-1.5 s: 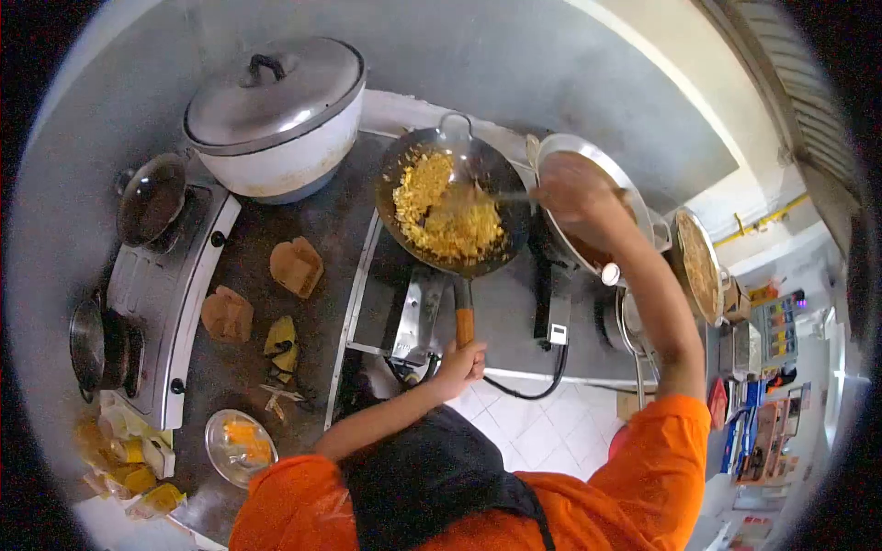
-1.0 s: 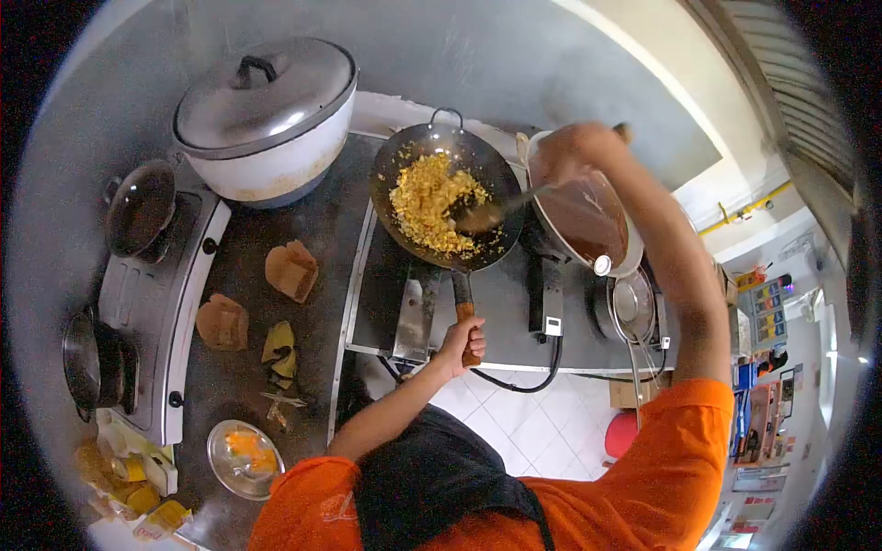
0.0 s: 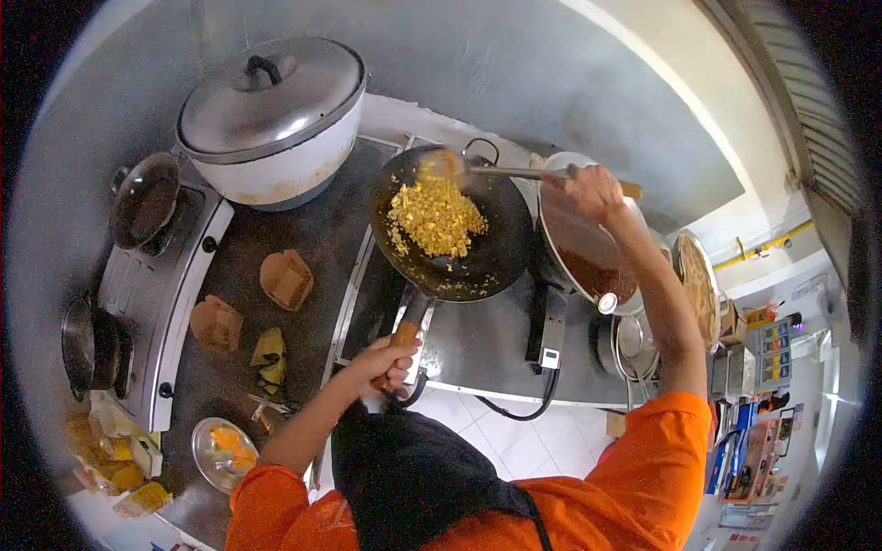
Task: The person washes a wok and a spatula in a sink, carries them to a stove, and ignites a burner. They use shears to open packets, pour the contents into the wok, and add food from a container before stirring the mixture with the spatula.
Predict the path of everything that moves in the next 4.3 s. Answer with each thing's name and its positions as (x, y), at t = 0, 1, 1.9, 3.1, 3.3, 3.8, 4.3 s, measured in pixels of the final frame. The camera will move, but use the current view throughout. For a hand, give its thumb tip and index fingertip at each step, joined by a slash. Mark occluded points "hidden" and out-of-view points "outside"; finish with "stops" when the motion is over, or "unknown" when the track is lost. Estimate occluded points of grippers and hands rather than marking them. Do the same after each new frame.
long metal spatula with wooden grip: (526, 174) (522, 243) (518, 225) (503, 231) (545, 256) (529, 235) (527, 229)
left hand: (413, 348)/(416, 346) (484, 355)/(477, 362) (447, 351)/(439, 356) (467, 353)/(458, 358) (444, 355)/(437, 356) (453, 355)/(446, 359) (458, 356)/(450, 361)
right hand: (583, 186)/(575, 179) (557, 249)/(552, 246) (546, 230)/(543, 225) (538, 234)/(541, 240) (560, 243)/(573, 240) (567, 241)/(557, 234) (552, 230)/(543, 224)

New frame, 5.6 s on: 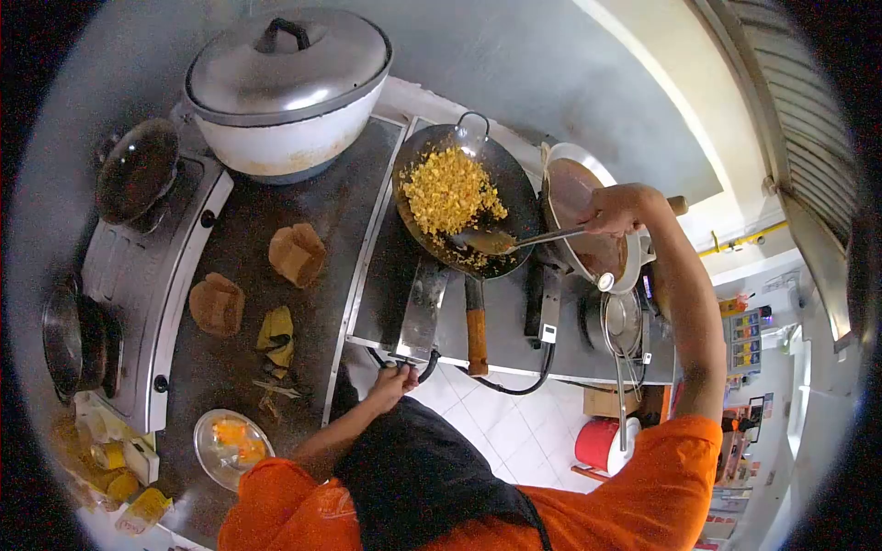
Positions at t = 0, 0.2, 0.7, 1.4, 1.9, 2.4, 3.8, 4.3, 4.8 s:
long metal spatula with wooden grip: (560, 234) (563, 241) (557, 222) (562, 162) (558, 187) (574, 215) (561, 214) (554, 212) (573, 202)
left hand: (408, 367)/(414, 377) (399, 364)/(406, 372) (486, 329)/(486, 341) (448, 316)/(448, 322) (512, 331)/(502, 334) (505, 324)/(498, 330) (497, 330)/(490, 331) (500, 329)/(492, 333) (514, 325)/(505, 330)
right hand: (597, 233)/(598, 236) (605, 239)/(606, 243) (572, 222)/(581, 225) (580, 170)/(581, 170) (587, 186)/(583, 177) (591, 207)/(611, 198) (574, 222)/(576, 219) (564, 216)/(564, 208) (586, 198)/(594, 199)

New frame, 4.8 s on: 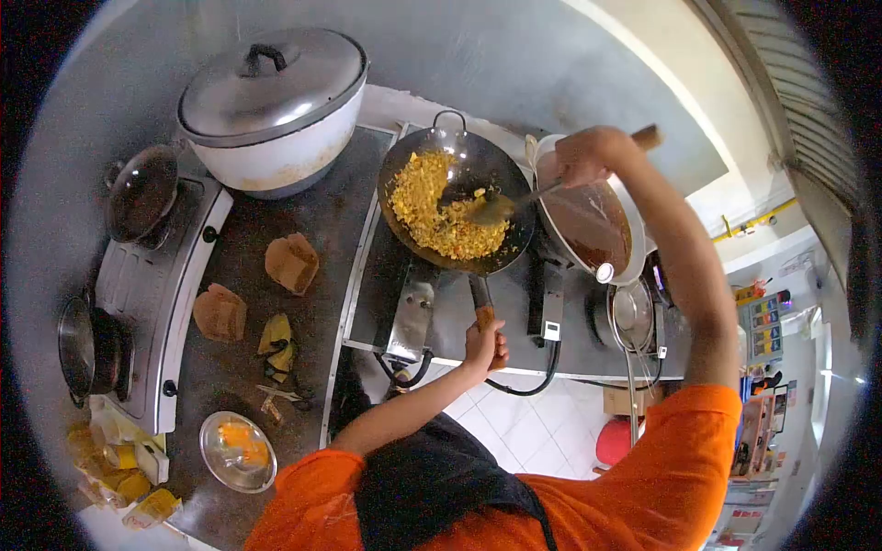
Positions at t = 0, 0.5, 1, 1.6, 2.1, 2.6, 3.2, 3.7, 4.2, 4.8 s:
long metal spatula with wooden grip: (550, 189) (508, 194) (542, 214) (530, 190) (530, 198) (505, 207) (534, 211) (527, 201) (546, 187) (521, 207)
left hand: (503, 321)/(495, 327) (493, 324)/(488, 329) (463, 324)/(458, 327) (474, 334)/(466, 336) (505, 326)/(500, 334) (479, 334)/(473, 338) (470, 333)/(463, 335) (472, 337)/(465, 337) (478, 337)/(472, 339) (460, 330)/(458, 335)
right hand: (563, 182)/(572, 183) (529, 192)/(545, 196) (565, 222)/(553, 216) (543, 193)/(539, 191) (550, 200)/(565, 198) (538, 215)/(528, 209) (547, 201)/(548, 201) (540, 199)/(534, 197) (555, 191)/(556, 187) (534, 210)/(563, 205)

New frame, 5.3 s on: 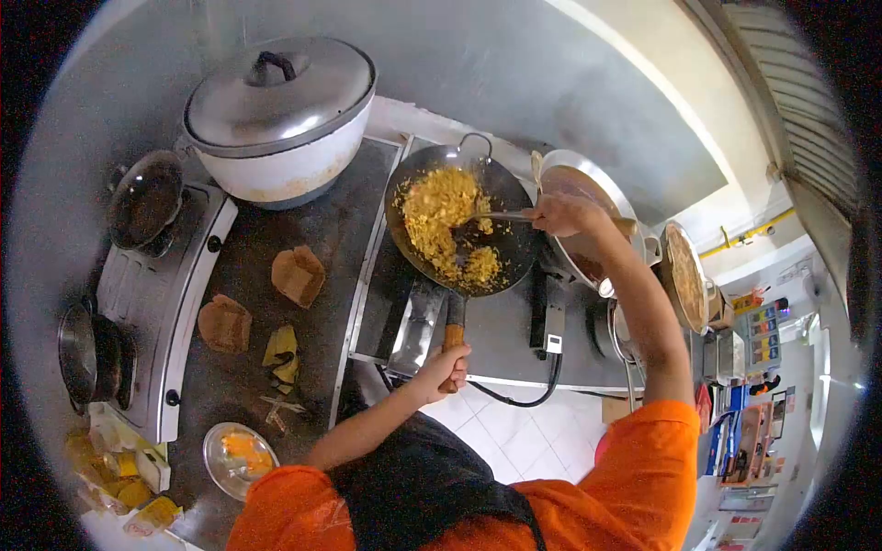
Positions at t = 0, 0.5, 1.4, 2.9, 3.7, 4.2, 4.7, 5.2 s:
black wok with wooden handle: (460, 220) (462, 222) (467, 200) stops
long metal spatula with wooden grip: (524, 216) (522, 213) (586, 230) (542, 202) (551, 216) (526, 210) (532, 202) (527, 194)
left hand: (469, 348)/(463, 351) (474, 353)/(468, 355) (462, 351)/(437, 333) (487, 328)/(481, 330) (492, 325)/(485, 331) (479, 326)/(476, 327) (493, 331)/(487, 329) (499, 332)/(494, 332)
right hand: (545, 226)/(538, 222) (540, 221)/(535, 218) (601, 222)/(610, 222) (553, 209)/(553, 205) (566, 214)/(581, 213) (544, 224)/(544, 209) (551, 213)/(549, 207) (547, 198)/(545, 196)

